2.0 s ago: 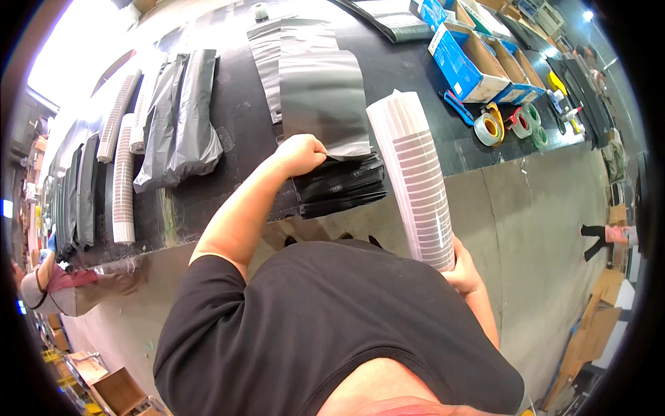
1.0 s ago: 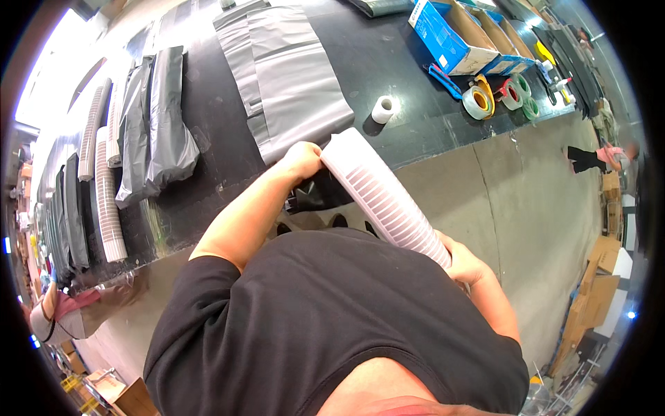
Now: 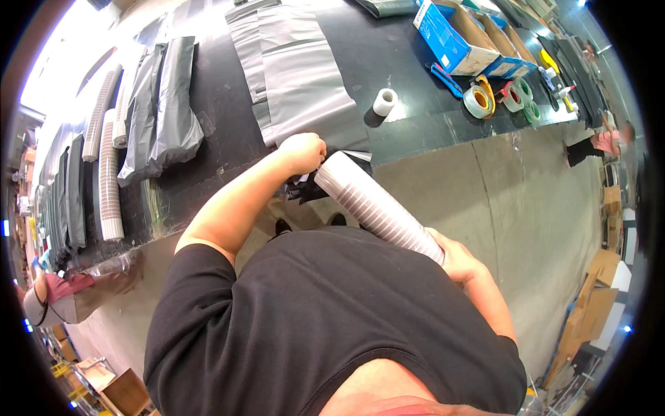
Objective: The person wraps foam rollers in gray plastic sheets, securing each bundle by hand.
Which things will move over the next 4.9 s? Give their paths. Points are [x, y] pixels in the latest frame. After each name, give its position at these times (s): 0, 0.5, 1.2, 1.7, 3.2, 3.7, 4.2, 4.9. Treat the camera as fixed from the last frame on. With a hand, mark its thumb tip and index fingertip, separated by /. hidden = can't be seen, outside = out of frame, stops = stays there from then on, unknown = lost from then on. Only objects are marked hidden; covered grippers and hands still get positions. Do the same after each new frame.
white grid-patterned roll: [380, 210] [395, 218] [381, 191] [370, 173] [311, 174] [301, 186] [292, 198] hidden
gray plastic bag: [308, 94] [313, 93] [298, 73] [295, 69] [256, 75] [263, 92] [272, 100] [278, 91]
left hand: [318, 158]/[319, 158] [337, 170]/[338, 167] [326, 157]/[317, 159] [323, 122]/[318, 114] [286, 155]/[280, 151] [284, 180]/[281, 177] [267, 192]/[273, 189] [263, 198]/[262, 200]
right hand: [424, 275]/[425, 230] [443, 274]/[412, 248] unknown

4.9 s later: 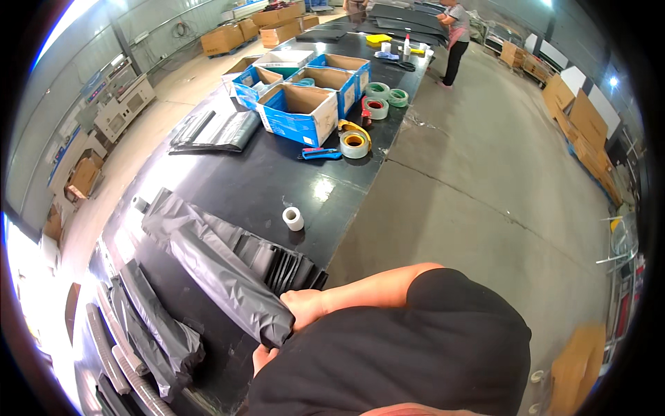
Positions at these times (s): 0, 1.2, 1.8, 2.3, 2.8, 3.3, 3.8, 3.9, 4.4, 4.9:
gray plastic bag: [220, 272] [191, 266] [191, 297] [195, 324] [205, 324] [216, 341] [227, 346] [237, 353] [226, 361] [235, 357]
left hand: [274, 349]/[275, 350] [221, 308]/[228, 305] [250, 361]/[248, 354] [244, 374]/[230, 365] [233, 370]/[224, 371] [236, 384]/[244, 380] [257, 392]/[263, 390] [275, 398]/[277, 394] [292, 409]/[291, 404] [293, 415]/[291, 409]
right hand: [294, 333]/[283, 305] [247, 325]/[218, 303] [207, 331]/[219, 296] [213, 328]/[228, 327] [227, 328]/[237, 330] [249, 334]/[254, 337] [285, 351]/[286, 343] [290, 357]/[284, 342] [283, 410]/[278, 407] [382, 351]/[381, 346]

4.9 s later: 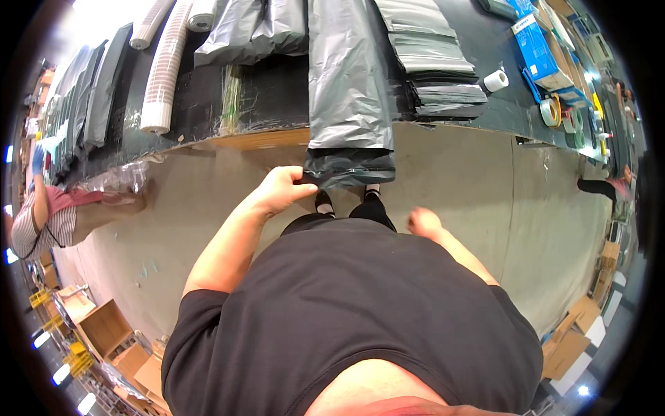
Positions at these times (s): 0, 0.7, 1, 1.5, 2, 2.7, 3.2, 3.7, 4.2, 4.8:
gray plastic bag: [348, 83] [341, 50] [343, 49] outside [333, 6] outside [325, 4] outside [323, 0] [323, 0]
white grid-patterned roll: [204, 12] [204, 12] [204, 12] [204, 12] [204, 12] [204, 12] outside outside outside [515, 141]
gray plastic bag: [418, 26] [418, 26] [418, 26] [418, 26] [418, 26] [418, 26] [418, 26] [418, 26] [413, 16] [406, 2]
left hand: [316, 191]/[317, 184] [311, 97]/[341, 85] [307, 93]/[331, 82] [298, 17]/[296, 22] [309, 20]/[293, 7] [330, 9]/[327, 17] [227, 13]/[200, 7] [179, 17]/[193, 13] [382, 13]/[385, 17] [418, 39]/[399, 19]
right hand: [409, 228]/[411, 224] [384, 115]/[369, 93] [385, 112]/[366, 92] outside/[360, 4] [360, 14]/[365, 23] [336, 11]/[343, 13] [319, 7]/[329, 7] outside [474, 34]/[448, 12] [526, 198]/[509, 170]

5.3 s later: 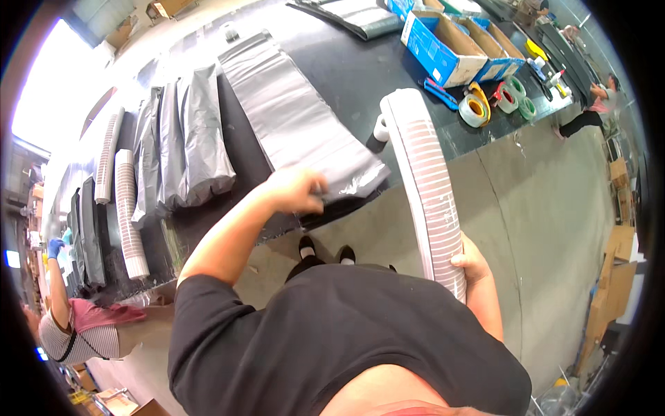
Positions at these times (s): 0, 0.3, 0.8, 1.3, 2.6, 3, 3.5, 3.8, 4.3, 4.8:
white grid-patterned roll: [430, 192] [411, 195] [394, 211] [390, 212] [399, 230] [389, 217] [314, 170] [315, 180] hidden hidden
gray plastic bag: [296, 120] [289, 120] [284, 117] [281, 114] [282, 107] [276, 102] [275, 89] [272, 84] [292, 121] [293, 130]
left hand: [314, 195]/[317, 179] [330, 182]/[326, 168] [330, 178]/[323, 155] [321, 178]/[321, 175] [324, 168]/[328, 157] [320, 185]/[309, 178] [294, 169]/[288, 164] [285, 176]/[284, 169] [310, 234]/[311, 233] [268, 199]/[272, 201]
right hand: [453, 259]/[436, 227] [445, 261]/[426, 230] [429, 267]/[410, 239] [429, 272]/[409, 240] [435, 263]/[415, 241] [435, 246]/[407, 230] [312, 143]/[338, 116] [319, 134]/[320, 120] [349, 208]/[339, 198] [356, 194]/[353, 168]

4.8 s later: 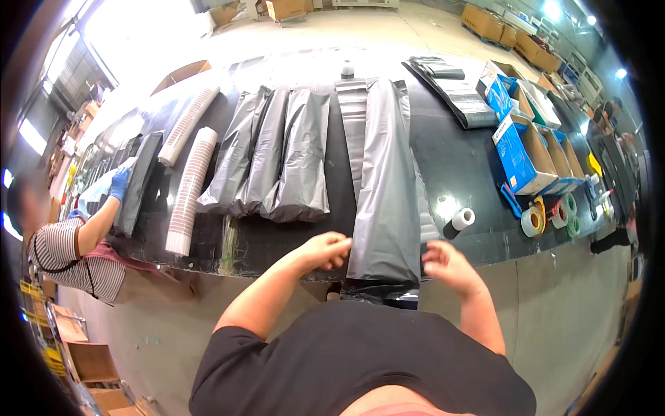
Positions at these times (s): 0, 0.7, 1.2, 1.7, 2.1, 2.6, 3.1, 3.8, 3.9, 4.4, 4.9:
gray plastic bag: [387, 192] [380, 183] [386, 191] [385, 195] [386, 199] [378, 196] [387, 231] [391, 246] [389, 246] [394, 228] [388, 197]
left hand: [350, 246]/[347, 247] [371, 226]/[369, 227] [375, 226]/[372, 226] [369, 249]/[367, 251] [374, 281]/[374, 275] [365, 305]/[363, 303] [359, 320]/[361, 314] [364, 325]/[362, 322] [358, 330]/[357, 325] [350, 238]/[372, 221] [360, 237]/[375, 219]
right hand: [427, 270]/[428, 246] [403, 203]/[398, 207] [421, 225]/[427, 212] [425, 240]/[433, 223] [433, 253]/[437, 235] [367, 297]/[367, 286] [361, 312]/[360, 301] [386, 331]/[394, 325] [412, 327]/[418, 322] [437, 275]/[430, 250] [414, 235]/[403, 234]

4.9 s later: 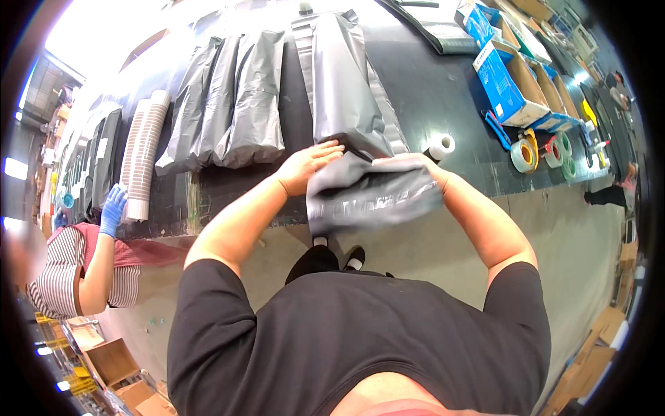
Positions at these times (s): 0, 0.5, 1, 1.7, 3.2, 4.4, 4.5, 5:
gray plastic bag: [353, 125] [360, 88] [355, 83] [345, 86] [294, 94] [268, 101] stops
white grid-patterned roll: [146, 154] [146, 154] [146, 154] [146, 154] [150, 149] [434, 174] [434, 188] [440, 201]
gray plastic bag: [384, 109] [384, 109] [384, 109] [384, 109] [384, 109] [347, 105] [347, 109] [350, 113]
left hand: [325, 172]/[341, 151] [294, 89]/[302, 100] [342, 149]/[330, 151] [321, 101]/[320, 110] [158, 181]/[133, 170] [370, 169]/[372, 155] [372, 180]/[374, 167] [362, 183]/[368, 172]
right hand: [388, 167]/[376, 166] [387, 76]/[391, 90] [395, 83]/[393, 98] [375, 95]/[380, 107] [277, 104]/[300, 78] [456, 218]/[447, 186] [457, 231]/[446, 198] [472, 255]/[452, 216]

